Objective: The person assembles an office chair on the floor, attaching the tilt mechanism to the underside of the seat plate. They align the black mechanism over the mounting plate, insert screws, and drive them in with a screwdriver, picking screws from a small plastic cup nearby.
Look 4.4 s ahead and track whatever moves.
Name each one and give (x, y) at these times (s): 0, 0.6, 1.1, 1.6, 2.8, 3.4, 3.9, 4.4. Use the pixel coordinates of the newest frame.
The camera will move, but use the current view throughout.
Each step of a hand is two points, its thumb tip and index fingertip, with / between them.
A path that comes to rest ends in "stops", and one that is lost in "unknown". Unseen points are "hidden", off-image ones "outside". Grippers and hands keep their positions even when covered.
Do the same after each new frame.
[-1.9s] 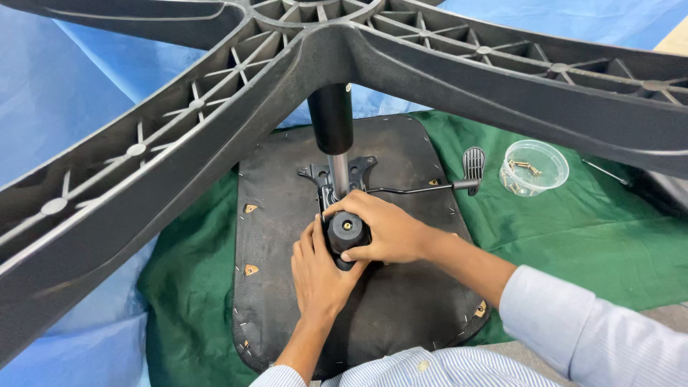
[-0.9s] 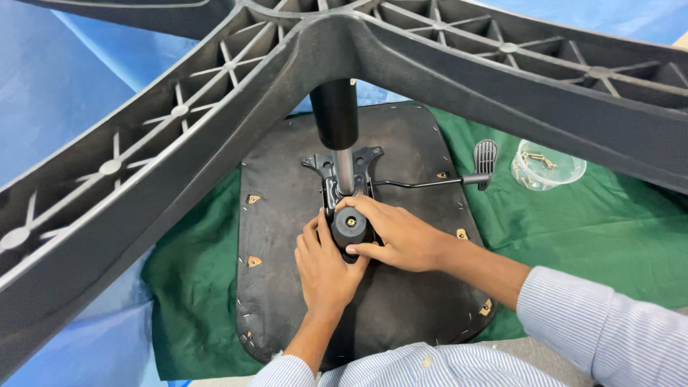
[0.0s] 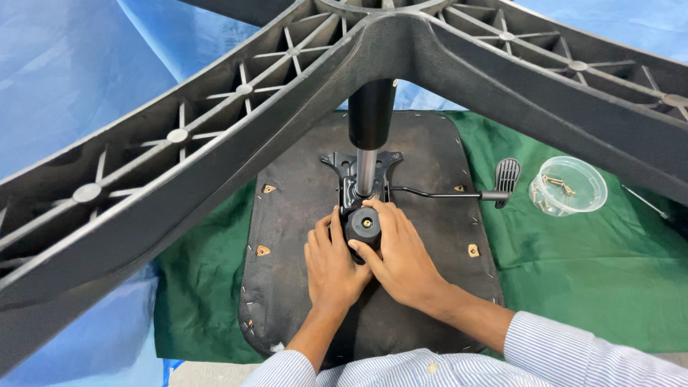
left hand: (372, 250)/(334, 208) (385, 253)/(336, 210) (385, 251)/(334, 210) (382, 256)/(335, 210) (386, 255)/(334, 212) (387, 255)/(336, 210) (386, 252)/(338, 209) (375, 253)/(334, 209)
right hand: (354, 243)/(366, 199) (355, 249)/(348, 233) (350, 233)/(346, 231) (357, 202)/(348, 223) (348, 244)/(347, 227) (369, 199)/(352, 220) (345, 240)/(345, 237) (343, 220)/(349, 218)

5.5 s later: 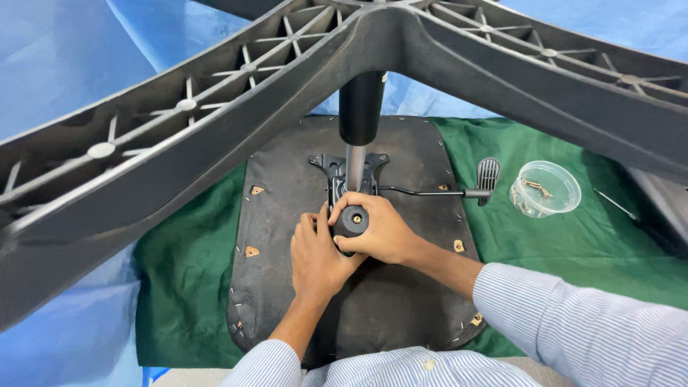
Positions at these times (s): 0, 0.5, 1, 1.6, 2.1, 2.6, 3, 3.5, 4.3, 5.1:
right hand: (337, 241)/(335, 223) (346, 250)/(332, 224) (331, 233)/(340, 212) (336, 236)/(338, 219) (349, 251)/(338, 235) (334, 229)/(340, 215) (348, 244)/(343, 234) (336, 224)/(342, 216) (333, 227)/(342, 215) (342, 244)/(341, 228)

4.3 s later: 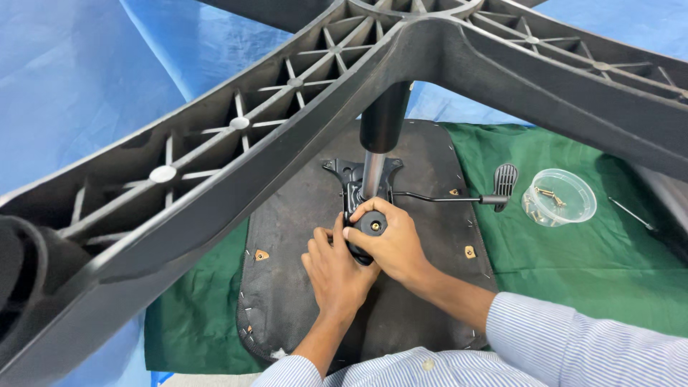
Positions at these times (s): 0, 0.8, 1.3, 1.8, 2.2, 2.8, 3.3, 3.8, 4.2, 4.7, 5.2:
left hand: (380, 257)/(338, 215) (385, 250)/(343, 209) (384, 245)/(342, 209) (389, 245)/(342, 210) (380, 241)/(341, 209) (371, 241)/(340, 207) (382, 247)/(345, 209) (386, 240)/(349, 209) (379, 241)/(346, 210) stops
right hand: (345, 231)/(354, 219) (355, 248)/(353, 232) (346, 236)/(347, 224) (358, 223)/(355, 238) (354, 249)/(354, 229) (350, 240)/(352, 221) (353, 229)/(357, 228) (365, 249)/(356, 235) (357, 245)/(357, 231) (353, 236)/(356, 224) (356, 241)/(356, 229)

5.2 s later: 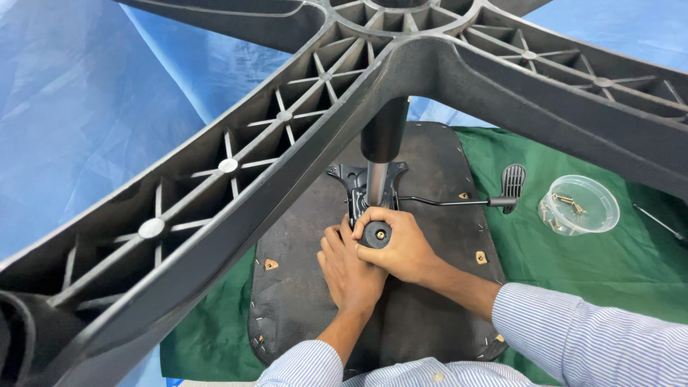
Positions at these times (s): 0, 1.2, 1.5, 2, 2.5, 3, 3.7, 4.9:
right hand: (360, 249)/(360, 237) (363, 250)/(363, 238) (360, 242)/(362, 233) (363, 242)/(361, 240) (360, 231)/(360, 228) (365, 254)/(364, 234) (366, 263)/(356, 241) (365, 262)/(358, 247)

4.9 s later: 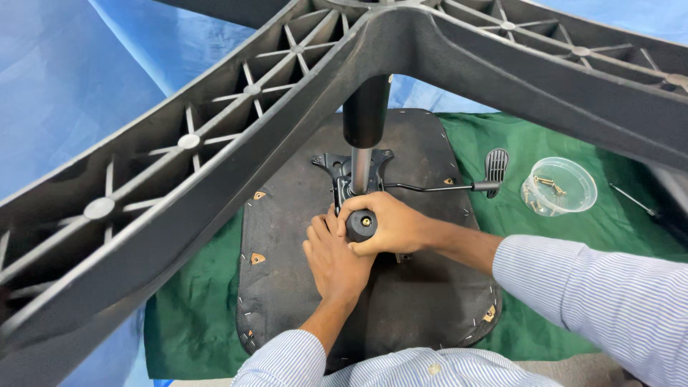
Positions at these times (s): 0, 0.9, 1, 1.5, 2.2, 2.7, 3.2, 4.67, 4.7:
black round tension knob: (362, 226) (362, 221) (363, 223) (364, 221) (363, 218) (364, 219) (363, 220) (372, 248) (372, 248)
left hand: (375, 239)/(337, 207) (376, 238)/(338, 208) (372, 240)/(335, 208) (367, 238)/(335, 206) (364, 234)/(331, 208) (369, 241)/(331, 205) (365, 236)/(331, 207) (362, 286)/(358, 269) (371, 288)/(366, 270)
right hand: (354, 250)/(346, 235) (350, 243)/(343, 231) (347, 243)/(347, 228) (343, 236)/(346, 223) (337, 224)/(347, 222) (349, 241)/(347, 222) (341, 230)/(349, 212) (429, 275)/(431, 263) (427, 277)/(429, 264)

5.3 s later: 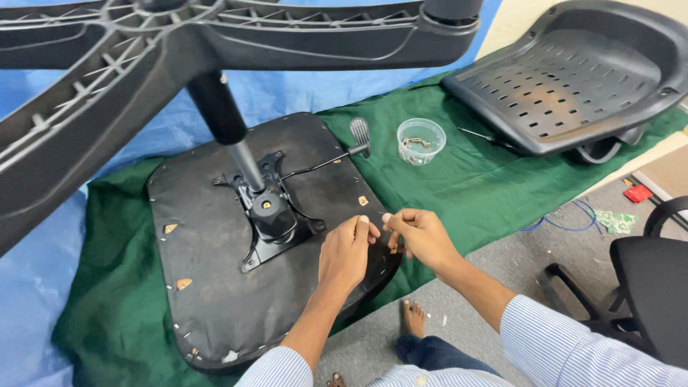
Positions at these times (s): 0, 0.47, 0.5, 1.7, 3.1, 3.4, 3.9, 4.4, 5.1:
black-handled screwdriver: (497, 141) (497, 141) (497, 141) (497, 141) (483, 193) (435, 208) (381, 242) (376, 244) (375, 239)
small metal screw: hidden hidden hidden hidden (412, 178) (371, 196) (328, 221) stops
left hand: (365, 221)/(373, 233) (406, 193)/(409, 187) (406, 187)/(409, 182) (420, 169)/(421, 166) (406, 182)/(406, 182) (364, 196)/(369, 194) (294, 254)/(237, 228) (285, 238)/(240, 219) (286, 236)/(244, 218)
right hand: (386, 220)/(383, 226) (431, 198)/(425, 196) (433, 196)/(427, 195) (456, 153)/(453, 152) (423, 171)/(415, 172) (380, 194)/(372, 190) (332, 217)/(333, 220) stops

